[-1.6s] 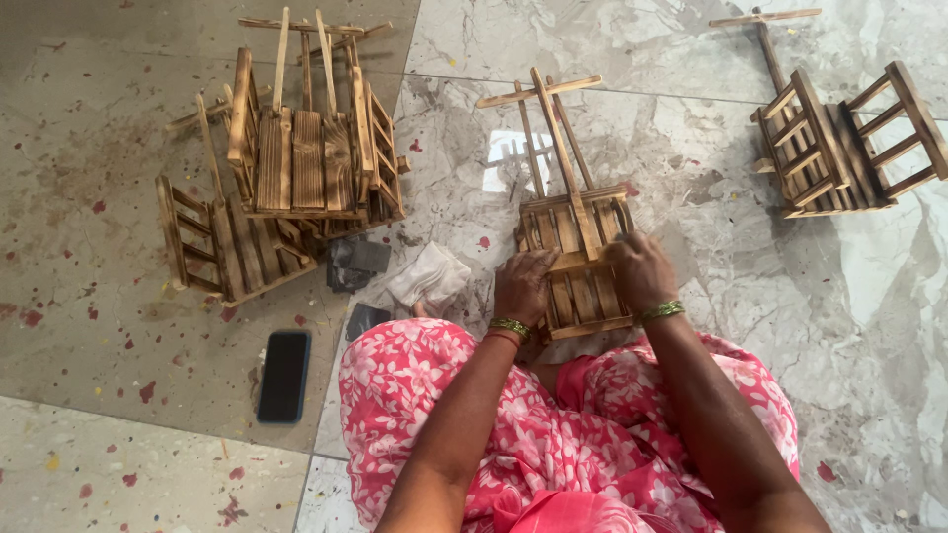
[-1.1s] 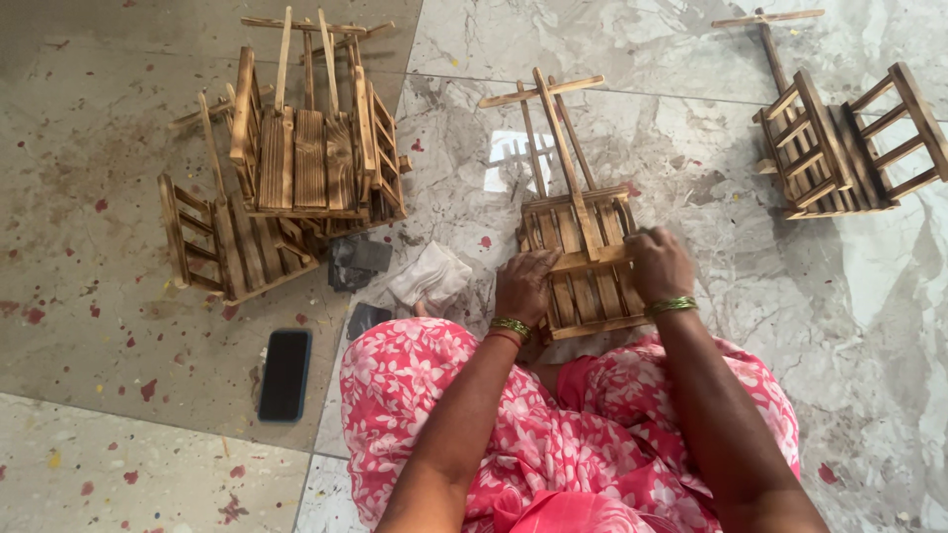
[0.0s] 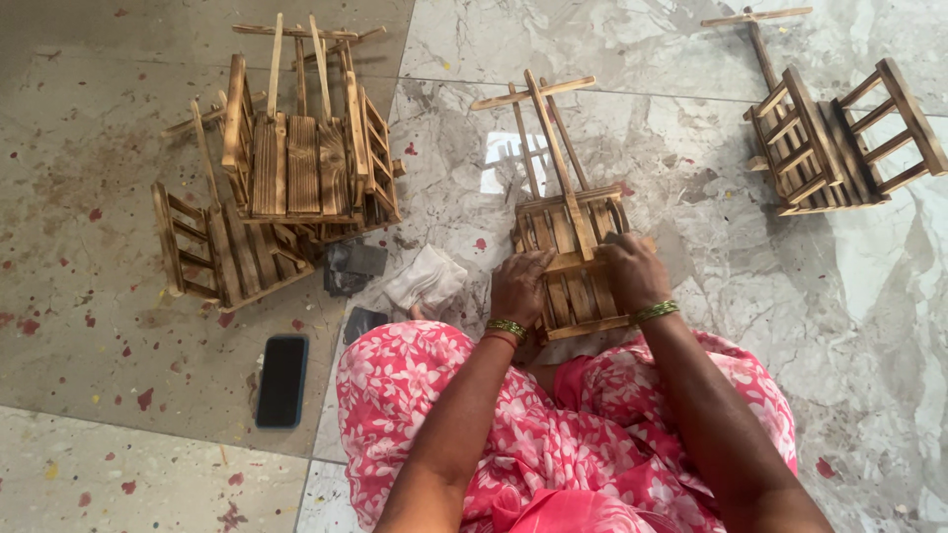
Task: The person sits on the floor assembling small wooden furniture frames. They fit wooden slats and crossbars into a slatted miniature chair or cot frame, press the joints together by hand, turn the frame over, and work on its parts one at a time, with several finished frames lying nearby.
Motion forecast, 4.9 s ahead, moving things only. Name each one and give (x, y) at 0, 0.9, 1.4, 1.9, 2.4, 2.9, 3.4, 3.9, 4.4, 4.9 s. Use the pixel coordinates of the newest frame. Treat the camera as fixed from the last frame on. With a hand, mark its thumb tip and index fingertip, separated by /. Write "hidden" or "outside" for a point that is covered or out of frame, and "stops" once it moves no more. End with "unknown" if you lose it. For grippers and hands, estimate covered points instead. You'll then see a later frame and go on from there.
small dark sandpaper piece: (606, 240) (603, 241) (617, 237) (632, 233) (646, 229) hidden hidden hidden (606, 241) (634, 234)
right hand: (606, 249)/(601, 250) (602, 255)/(593, 251) (617, 249)/(613, 247) (628, 245)/(625, 243) (635, 251)/(632, 240) (630, 251)/(629, 246) (622, 250)/(618, 249) (606, 255)/(603, 252) (609, 255)/(599, 253) (626, 252)/(622, 250)

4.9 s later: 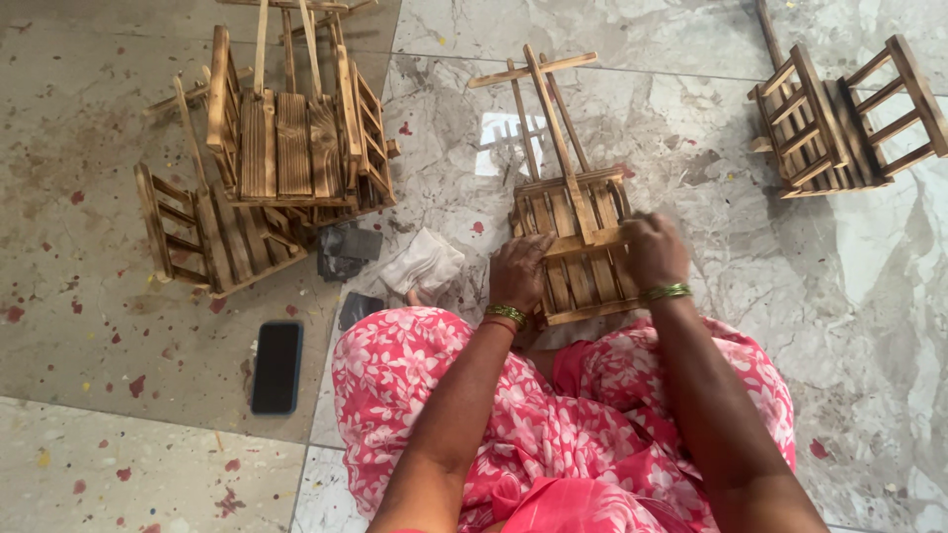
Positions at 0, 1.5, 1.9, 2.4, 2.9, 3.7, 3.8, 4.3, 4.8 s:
miniature slatted wooden cart: (579, 243) (580, 243) (579, 243) (579, 242) (579, 243) (580, 243) (581, 241) (584, 226) (583, 215)
small dark sandpaper piece: (633, 218) hidden (641, 217) (626, 220) (611, 223) (646, 218) (661, 213) (650, 234) hidden
left hand: (542, 258)/(554, 232) (544, 258)/(555, 233) (541, 259)/(555, 232) (542, 260)/(554, 233) (543, 258)/(555, 232) (546, 262)/(553, 232) (557, 270)/(551, 237) (581, 304)/(570, 291) (566, 292)/(561, 281)
right hand: (624, 235)/(621, 233) (617, 233)/(612, 234) (626, 229)/(622, 231) (613, 238)/(607, 236) (615, 237)/(603, 235) (651, 223)/(646, 220) (663, 221)/(658, 214) (654, 239)/(654, 233) (617, 263)/(620, 265)

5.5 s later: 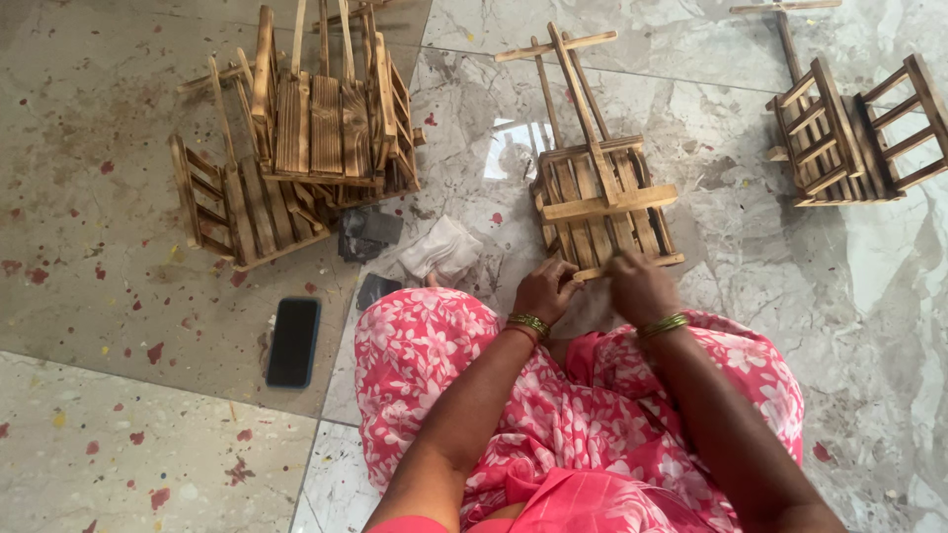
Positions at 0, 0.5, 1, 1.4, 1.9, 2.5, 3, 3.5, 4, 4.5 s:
small dark sandpaper piece: hidden (603, 257) (586, 258) (585, 259) (584, 260) (583, 261) hidden hidden hidden (664, 250)
right hand: (619, 273)/(607, 273) (612, 266)/(599, 267) (597, 274)/(587, 270) (609, 268)/(597, 268) (627, 264)/(617, 263) (594, 272)/(584, 273) (599, 269)/(588, 269) (610, 262)/(606, 263) (638, 259)/(634, 260) (674, 254)/(661, 258)

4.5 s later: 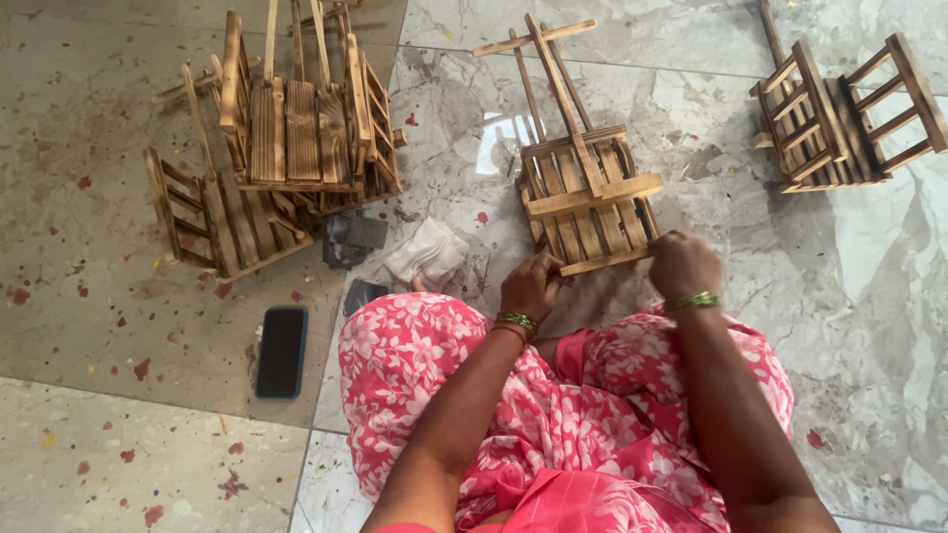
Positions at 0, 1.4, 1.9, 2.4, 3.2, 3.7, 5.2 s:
miniature slatted wooden cart: (590, 197) (587, 198) (587, 198) (588, 198) (587, 199) (582, 198) (560, 192)
small dark sandpaper piece: (653, 241) hidden (570, 255) (579, 252) (658, 238) (648, 235) (623, 232)
left hand: (564, 274)/(557, 268) (559, 275)/(555, 269) (558, 276)/(553, 267) (560, 276)/(555, 267) (561, 278)/(555, 269) (560, 280)/(552, 270) (540, 266)/(539, 230)
right hand: (664, 245)/(651, 249) (587, 260)/(579, 262) (581, 265)/(577, 266) (583, 265)/(580, 262) (651, 248)/(651, 249) (644, 247)/(646, 248) (624, 236)/(623, 235)

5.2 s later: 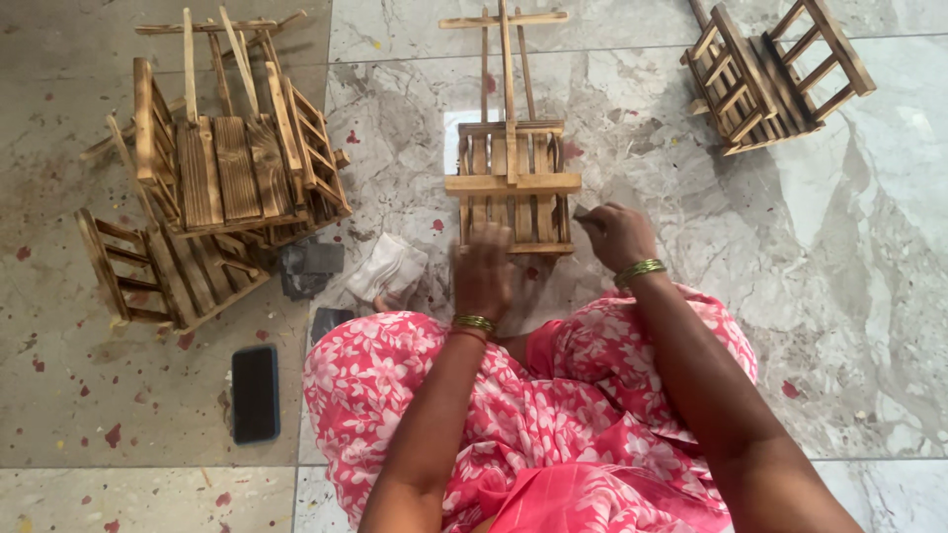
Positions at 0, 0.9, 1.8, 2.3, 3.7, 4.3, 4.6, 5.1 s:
small dark sandpaper piece: (582, 216) (561, 216) (560, 231) (562, 225) (560, 252) (559, 254) (558, 225) (558, 225)
left hand: (506, 263)/(498, 228) (533, 276)/(523, 261) stops
right hand: (584, 220)/(583, 219) (567, 226)/(558, 231) (566, 236)/(558, 239) (568, 230)/(563, 234) (567, 250)/(558, 249) (567, 250)/(559, 252) (566, 231)/(558, 234) (567, 233)/(557, 233)

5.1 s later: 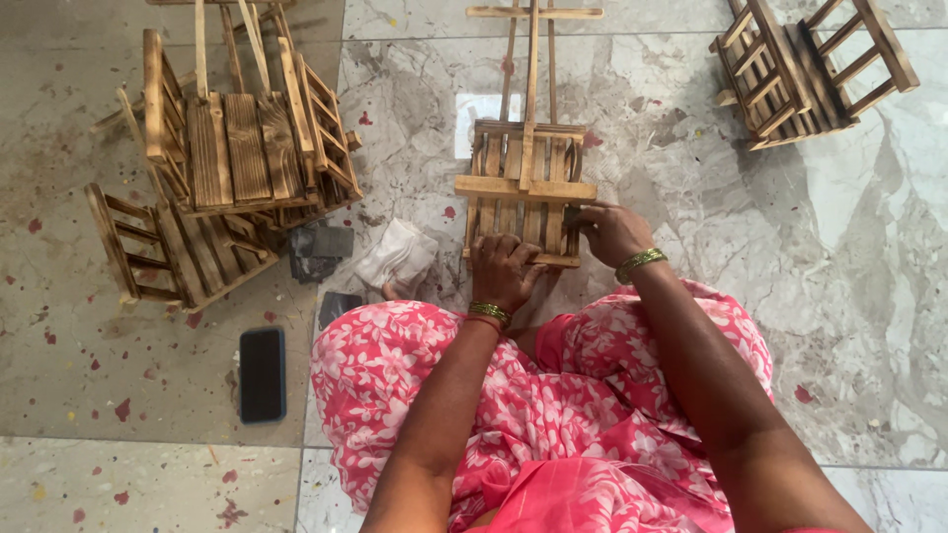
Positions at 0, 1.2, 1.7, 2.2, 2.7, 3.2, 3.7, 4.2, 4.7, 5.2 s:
small dark sandpaper piece: (572, 216) hidden hidden (486, 198) (494, 201) hidden hidden hidden hidden hidden
left hand: (545, 268)/(536, 252) (486, 216)/(485, 217) (482, 210)/(479, 201) (487, 215)/(485, 216) (492, 213)/(492, 215) (511, 220)/(507, 218) (527, 232)/(527, 228) (522, 229)/(525, 221) (540, 226)/(545, 220) (534, 228)/(536, 220)
right hand: (581, 224)/(570, 225) (548, 274)/(540, 254) (546, 270)/(538, 258) (546, 268)/(542, 258) (548, 265)/(550, 259) (552, 265)/(553, 258) (549, 266)/(555, 256) (551, 266)/(556, 257) (552, 265)/(556, 257) (579, 246)/(576, 231)

